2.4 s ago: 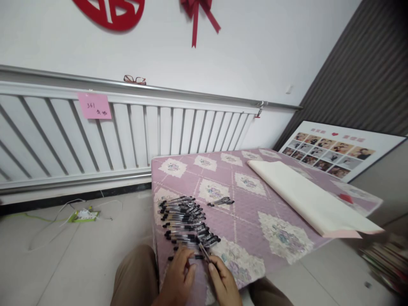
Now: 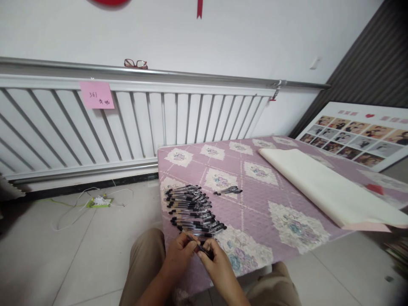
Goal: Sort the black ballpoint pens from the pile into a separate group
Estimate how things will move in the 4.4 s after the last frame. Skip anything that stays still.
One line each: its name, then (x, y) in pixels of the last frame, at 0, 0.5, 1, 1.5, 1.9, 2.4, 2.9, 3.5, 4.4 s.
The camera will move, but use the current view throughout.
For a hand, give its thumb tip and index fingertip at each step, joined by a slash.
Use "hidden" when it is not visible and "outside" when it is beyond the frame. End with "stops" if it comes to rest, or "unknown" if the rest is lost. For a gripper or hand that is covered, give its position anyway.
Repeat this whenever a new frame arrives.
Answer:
black ballpoint pen: (201, 247) (201, 240) (209, 257) (205, 251) (205, 251) (204, 250) (204, 251) (202, 253) (201, 254)
left hand: (195, 242)/(197, 242) (191, 248)/(185, 231) (205, 255)/(208, 253) (199, 254)/(202, 252) (200, 254)/(204, 253) (199, 253)/(202, 252) (203, 253)/(205, 262) (200, 257)/(207, 260) (197, 256)/(203, 259)
right hand: (201, 250)/(203, 253) (207, 245)/(208, 255) (212, 259)/(211, 257) (209, 246)/(210, 246) (210, 245)/(211, 239) (205, 245)/(206, 248) (206, 247)/(206, 249) (223, 243)/(222, 243) (208, 246)/(209, 253)

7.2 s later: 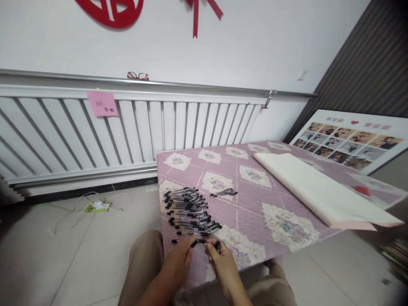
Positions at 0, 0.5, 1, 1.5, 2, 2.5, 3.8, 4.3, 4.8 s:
black ballpoint pen: (193, 245) (193, 244) (193, 235) (195, 234) (197, 240) hidden (185, 240) stops
black ballpoint pen: (224, 194) (224, 194) (224, 194) (224, 194) (224, 194) (224, 194) (224, 194) (224, 198) (224, 203)
clear and black pen cap: hidden (200, 246) (200, 246) (200, 246) (200, 246) (206, 244) (206, 238) stops
left hand: (189, 251)/(199, 237) (188, 249)/(196, 243) (189, 239)/(196, 234) (191, 236)/(198, 231) (191, 241)/(198, 238) (200, 244)/(203, 237) unknown
right hand: (207, 242)/(207, 243) (212, 244)/(208, 243) (211, 232)/(207, 230) (210, 230)/(206, 224) (209, 233)/(207, 229) (207, 235)/(206, 237) (228, 200)/(235, 191) (228, 199)/(232, 193) (229, 208)/(228, 207)

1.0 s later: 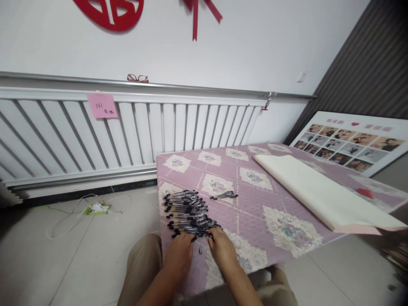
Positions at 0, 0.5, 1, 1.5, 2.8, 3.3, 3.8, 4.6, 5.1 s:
black ballpoint pen: (193, 240) (195, 238) (197, 244) hidden (185, 244) stops
black ballpoint pen: (224, 197) (224, 197) (224, 197) (224, 197) (224, 197) (224, 201) (224, 206) (213, 263) (207, 259)
clear and black pen cap: (200, 251) (200, 251) (200, 251) (206, 248) (206, 242) stops
left hand: (189, 244)/(195, 238) (191, 241)/(198, 235) (191, 246)/(198, 243) (200, 249)/(203, 241) unknown
right hand: (211, 236)/(207, 234) (210, 235)/(206, 228) (209, 238)/(207, 233) (207, 239)/(206, 242) (228, 203)/(235, 194) (228, 201)/(232, 196) (229, 211)/(229, 210) (212, 261)/(212, 259) (210, 254)/(214, 266)

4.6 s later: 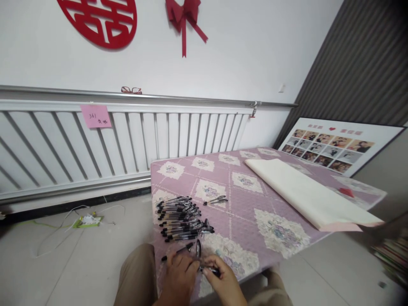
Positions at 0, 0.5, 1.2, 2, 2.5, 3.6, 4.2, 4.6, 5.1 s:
black ballpoint pen: (204, 268) (199, 265) (197, 262) (194, 259) (194, 260) (195, 260) (195, 259) (195, 259) (190, 248)
left hand: (195, 265)/(199, 263) (191, 264)/(194, 266) (192, 265)/(197, 260) (189, 263)/(195, 258) (189, 263)/(195, 259) (189, 264)/(196, 258) (189, 263)/(196, 258) (189, 262)/(195, 256) (185, 255)/(190, 248)
right hand: (204, 266)/(204, 264) (201, 259)/(206, 271) (217, 248)/(218, 247) (200, 246)/(207, 261) (201, 251)/(200, 248) (202, 249)/(201, 250) (210, 241)/(211, 249) (216, 240)/(215, 245) (199, 239)/(199, 246)

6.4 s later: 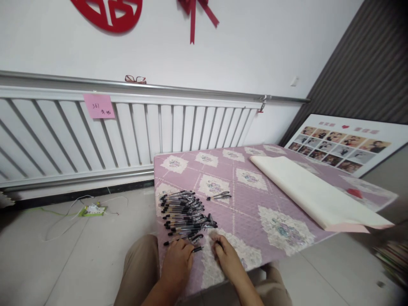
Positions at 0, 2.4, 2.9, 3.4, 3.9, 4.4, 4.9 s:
black ballpoint pen: (194, 250) (181, 252) stops
black ballpoint pen: (219, 197) (219, 197) (218, 202) (227, 222) (202, 242) (206, 255) (205, 255)
right hand: (216, 243)/(211, 240) (222, 201)/(226, 193) (224, 208)/(223, 206) (230, 234)/(230, 232) (207, 247)/(207, 248) (211, 259)/(209, 255) (212, 248)/(211, 245)

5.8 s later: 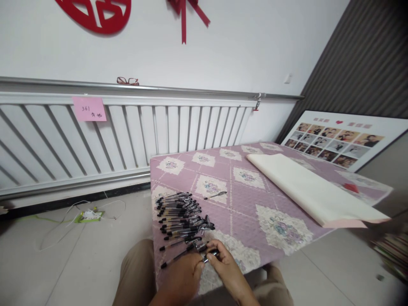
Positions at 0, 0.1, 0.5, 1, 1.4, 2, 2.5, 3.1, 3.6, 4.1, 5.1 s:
black ballpoint pen: (203, 259) (204, 258) (200, 255) (200, 254) (201, 255) (198, 253) (201, 256) (192, 262) (193, 256) (194, 254) (195, 259)
left hand: (200, 263)/(202, 271) (199, 261)/(201, 271) (196, 258)/(201, 264) (199, 256)/(202, 265) (201, 257)/(202, 267) (198, 257)/(202, 259) (200, 259)/(203, 266) (188, 268)/(197, 262) (188, 259)/(195, 254) (189, 256)/(195, 251) (191, 260)/(195, 261)
right hand: (208, 253)/(206, 246) (208, 251)/(208, 242) (202, 244)/(203, 253) (205, 244)/(206, 255) (206, 245)/(208, 256) (200, 244)/(199, 253) (207, 242)/(207, 252) (210, 241)/(212, 240) (215, 248)/(212, 240) (218, 242)/(217, 236) (200, 252)/(201, 264)

